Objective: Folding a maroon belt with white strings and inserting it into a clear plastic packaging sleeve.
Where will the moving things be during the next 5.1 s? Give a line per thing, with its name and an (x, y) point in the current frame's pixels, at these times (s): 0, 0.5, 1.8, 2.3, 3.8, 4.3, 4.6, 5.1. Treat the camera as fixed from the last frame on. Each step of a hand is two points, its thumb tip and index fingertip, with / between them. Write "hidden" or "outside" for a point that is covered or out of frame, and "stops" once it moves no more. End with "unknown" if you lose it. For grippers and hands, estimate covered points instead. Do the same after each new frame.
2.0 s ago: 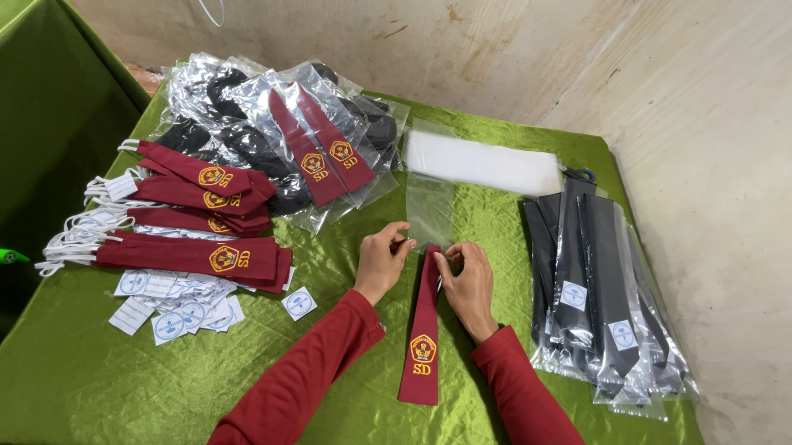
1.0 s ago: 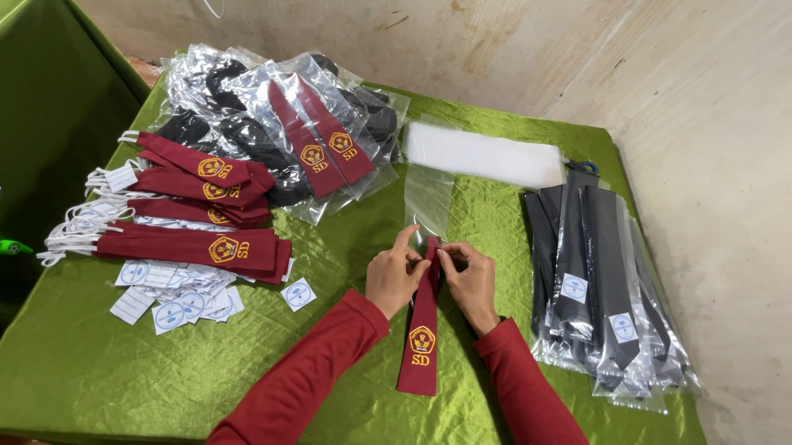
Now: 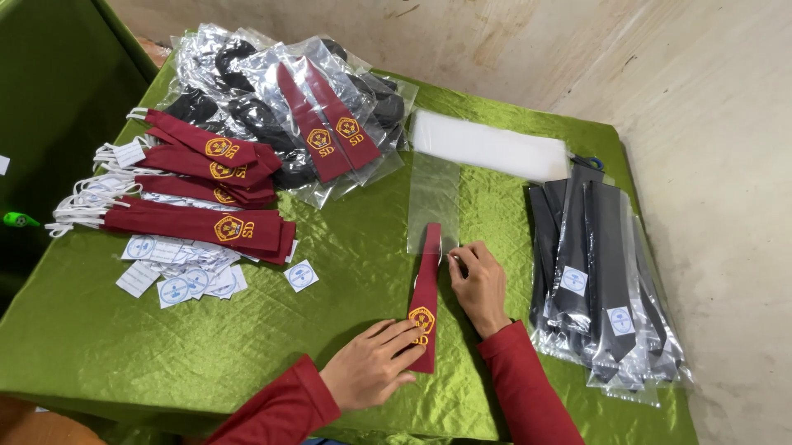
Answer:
maroon SD tie with white strings: (424, 302) (427, 208) (420, 258) (419, 259) (421, 263) (418, 263) (425, 255) (350, 126)
clear plastic sleeve: (434, 204) (425, 206) (421, 246) (421, 250) (421, 253) (419, 254) (425, 246) (348, 121)
left hand: (417, 379)/(424, 348) (420, 268)/(429, 234) (402, 340)/(408, 327) (404, 338)/(410, 326) (404, 343)/(409, 331) (397, 263)/(383, 240) (413, 232)/(404, 230) (332, 121)/(315, 113)
right hand: (450, 257)/(453, 256) (441, 265)/(439, 264) (408, 262)/(404, 227) (414, 273)/(404, 243) (426, 201)/(435, 177) (431, 218)/(451, 200) (433, 215)/(449, 194) (451, 205)/(452, 196)

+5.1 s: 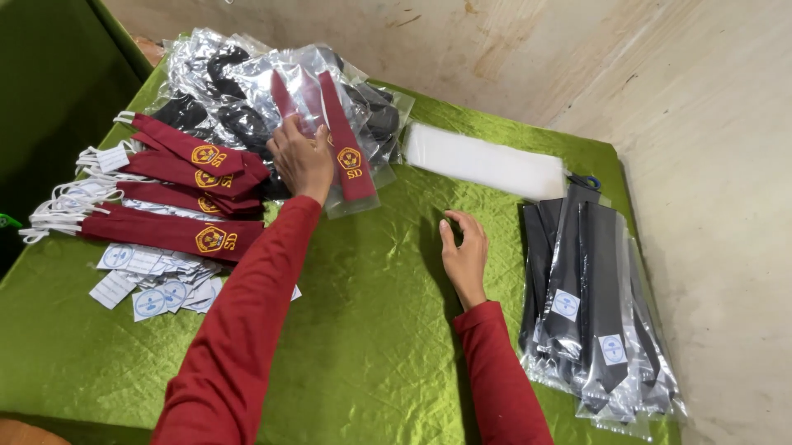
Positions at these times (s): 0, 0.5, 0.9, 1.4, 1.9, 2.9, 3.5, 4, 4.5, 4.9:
maroon SD tie with white strings: (174, 232) (174, 232) (174, 236) (170, 237) (391, 255) (398, 259) (411, 262) stops
left hand: (326, 132)/(308, 123) (377, 203)/(343, 156) (270, 251)/(241, 231) (245, 228)/(237, 227) (431, 284)/(424, 242) (382, 272)/(384, 248) (338, 250)/(350, 243) (344, 241)/(340, 231) (352, 247)/(340, 243) (358, 254)/(345, 250)
right hand: (443, 223)/(445, 213) (443, 225)/(442, 218) (449, 228)/(445, 221) (444, 239)/(437, 234) (452, 248)/(453, 269) (410, 272)/(410, 247) (460, 265)/(466, 240) (483, 259)/(489, 248) (474, 260)/(481, 250) (473, 262)/(476, 260)

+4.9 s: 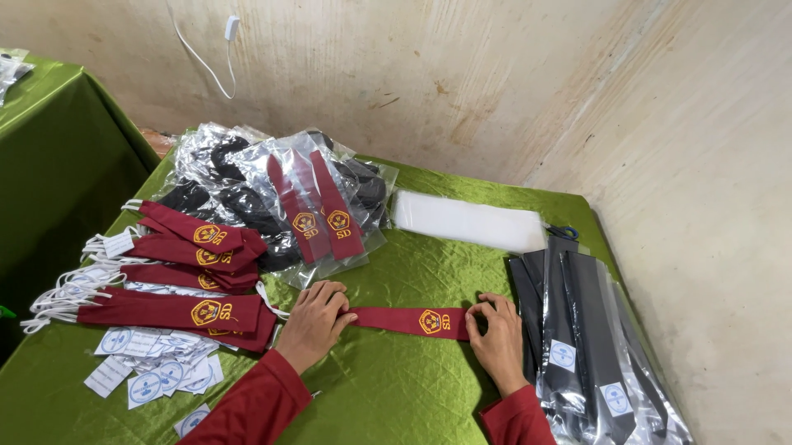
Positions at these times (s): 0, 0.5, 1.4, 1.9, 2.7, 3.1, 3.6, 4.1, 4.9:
maroon SD tie with white strings: (411, 320) (409, 327) (408, 339) (408, 338) (406, 339) (407, 338) (415, 339) (416, 331) (417, 328)
left hand: (356, 316)/(342, 314) (353, 314)/(352, 312) (400, 375)/(408, 331) (396, 355)/(394, 329) (373, 335)/(354, 318) (373, 334)/(344, 330) (365, 343)/(355, 334) (363, 334)/(354, 330) (323, 315)/(331, 319)
right hand: (468, 317)/(471, 314) (461, 322)/(464, 323) (440, 327)/(434, 303) (447, 324)/(448, 299) (446, 328)/(453, 308) (444, 344)/(468, 333) (457, 336)/(455, 312) (461, 325)/(463, 321) (486, 337)/(478, 343)

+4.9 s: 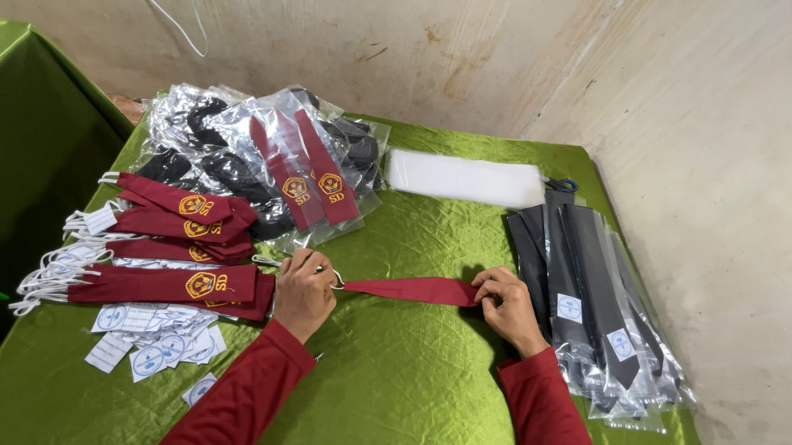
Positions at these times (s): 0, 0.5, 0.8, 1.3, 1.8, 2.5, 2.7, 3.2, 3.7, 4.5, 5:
maroon SD tie with white strings: (417, 289) (412, 295) (412, 294) (408, 298) (409, 297) (411, 297) (414, 297) (411, 289) (422, 270) (426, 283) (430, 281)
left hand: (322, 282)/(330, 285) (368, 298)/(371, 295) (375, 299)/(366, 298) (382, 305)/(371, 286) (402, 329)/(388, 275) (402, 329)/(390, 278) (382, 309)/(378, 277) (357, 293)/(350, 291) (328, 263)/(337, 258) (265, 249)/(239, 221) (399, 321)/(392, 275)
right hand: (486, 295)/(478, 301) (450, 297)/(445, 293) (445, 297)/(441, 288) (450, 296)/(434, 281) (429, 298)/(430, 265) (440, 292)/(441, 261) (449, 291)/(452, 267) (458, 291)/(463, 289) (493, 282)/(486, 277) (493, 292)/(485, 286) (405, 312)/(405, 276)

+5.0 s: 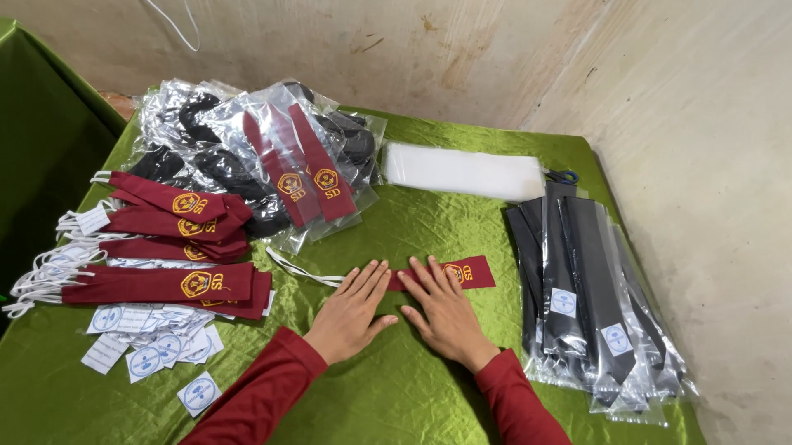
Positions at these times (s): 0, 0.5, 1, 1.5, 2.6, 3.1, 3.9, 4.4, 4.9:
maroon SD tie with white strings: (427, 278) (419, 276) (418, 274) (398, 287) (404, 323) stops
left hand: (397, 319)/(389, 272) (361, 287)/(351, 274) (393, 266)/(389, 249) (376, 263)/(394, 251) (428, 316)/(431, 336) (406, 318)/(391, 323) (429, 341)/(424, 292) (437, 359)/(427, 294) (442, 359)/(427, 294)
right hand: (402, 309)/(402, 273) (454, 278)/(460, 261) (399, 285)/(398, 277) (382, 306)/(384, 274) (438, 255)/(432, 259) (424, 254)/(425, 248) (423, 262)/(421, 247) (425, 269)/(424, 242) (413, 253)/(427, 253)

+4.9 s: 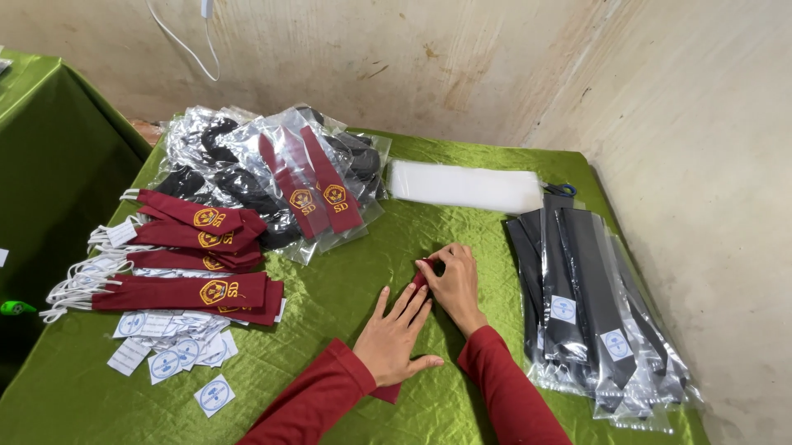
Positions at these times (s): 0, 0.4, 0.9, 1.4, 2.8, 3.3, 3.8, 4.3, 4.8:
white square label with blue logo: (214, 396) (214, 396) (214, 396) (214, 396) (214, 396) (214, 396) (214, 396) (217, 387) (235, 344)
left hand: (445, 362)/(431, 300) (446, 360)/(430, 299) (445, 361)/(426, 300) (443, 372)/(431, 310) (428, 323)/(430, 284) (427, 414)/(442, 360) outside/(430, 440) (255, 379)/(240, 360) (310, 351)/(296, 329)
right hand: (418, 262)/(431, 261) (417, 258)/(431, 261) (412, 297)/(409, 271) (426, 276)/(420, 250) (423, 264)/(438, 257) (423, 261)/(439, 259) (423, 261)/(438, 258) (430, 257)/(437, 257) (430, 258)/(436, 256)

